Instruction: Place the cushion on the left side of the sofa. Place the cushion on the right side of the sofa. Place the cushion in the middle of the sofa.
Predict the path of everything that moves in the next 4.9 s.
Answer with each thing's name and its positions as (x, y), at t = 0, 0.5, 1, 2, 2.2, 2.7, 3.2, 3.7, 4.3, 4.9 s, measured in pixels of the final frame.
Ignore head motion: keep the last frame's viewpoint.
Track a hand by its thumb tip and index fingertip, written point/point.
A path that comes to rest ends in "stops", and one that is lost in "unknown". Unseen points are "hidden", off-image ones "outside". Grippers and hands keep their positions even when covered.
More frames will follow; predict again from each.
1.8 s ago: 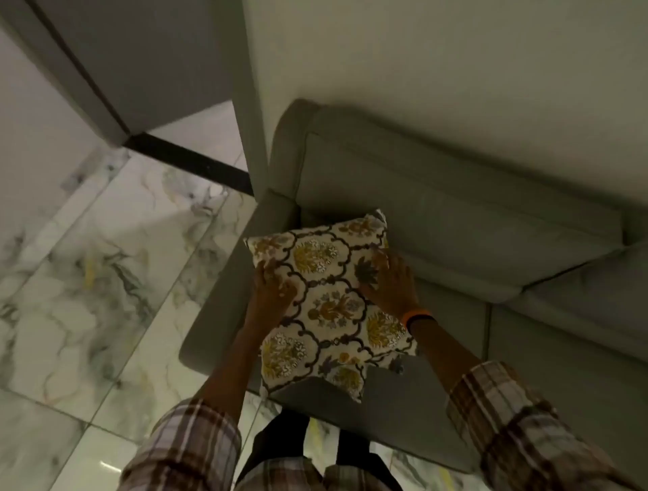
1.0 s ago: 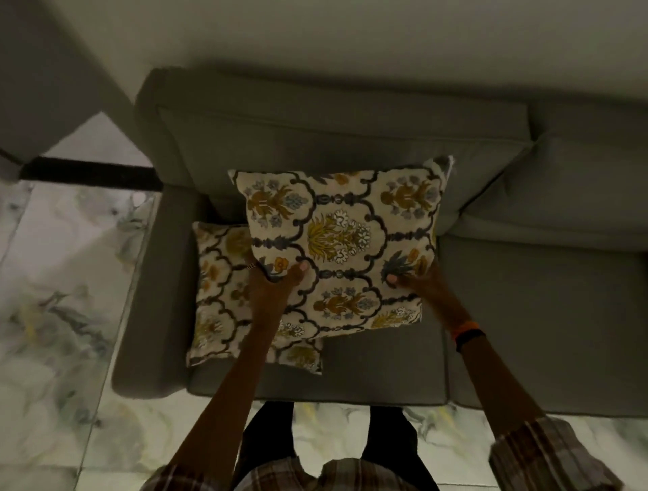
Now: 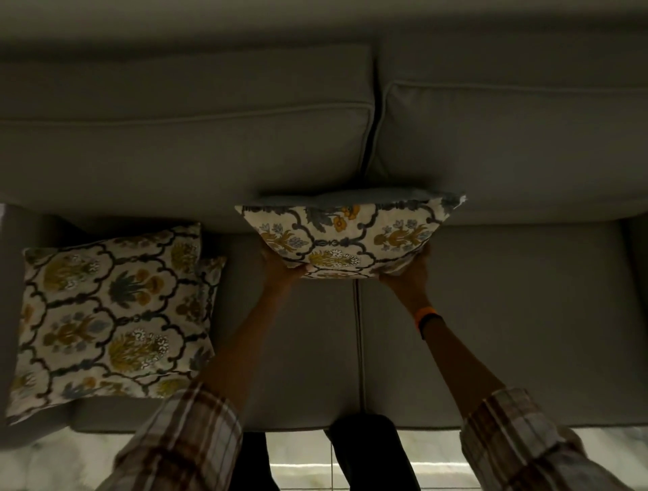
floral patterned cushion: (113, 319) (113, 319) (163, 308) (241, 295) (318, 299) (502, 252) (559, 237) (572, 244) stops
floral patterned cushion: (212, 283) (212, 283) (212, 283) (212, 283) (212, 283) (212, 283) (212, 283) (212, 283) (212, 283) (140, 328)
left hand: (315, 261)/(271, 243) (179, 305)/(155, 276) (63, 317)/(37, 303) (156, 363)/(121, 331) (293, 370)/(248, 326) (556, 299)/(505, 250) (632, 264)/(607, 232) (570, 293)/(544, 242) (291, 346)/(273, 306) (87, 342)/(63, 320)
right hand: (373, 277)/(419, 244) (204, 314)/(239, 275) (139, 309)/(169, 278) (271, 357)/(282, 320) (371, 366)/(385, 314) (618, 306)/outside outside (590, 296)/(635, 292) (311, 349)/(334, 313) (162, 330)/(204, 312)

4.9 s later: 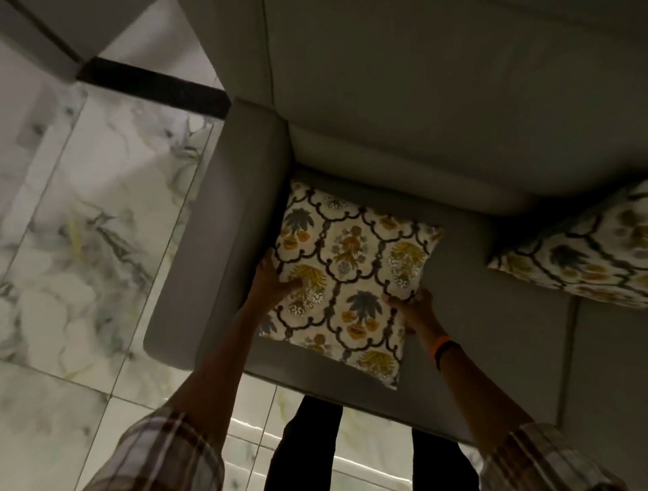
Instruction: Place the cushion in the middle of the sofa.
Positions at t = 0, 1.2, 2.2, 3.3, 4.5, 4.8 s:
floral patterned cushion: (592, 253) (592, 253) outside (646, 256) stops
floral patterned cushion: (344, 281) (339, 185) (296, 179) stops
left hand: (310, 283)/(271, 247) (341, 218)/(291, 202) outside/(635, 239) outside outside (514, 335)/(496, 282)
right hand: (384, 293)/(414, 286) (395, 240)/(442, 210) outside outside outside (555, 335)/(571, 314)

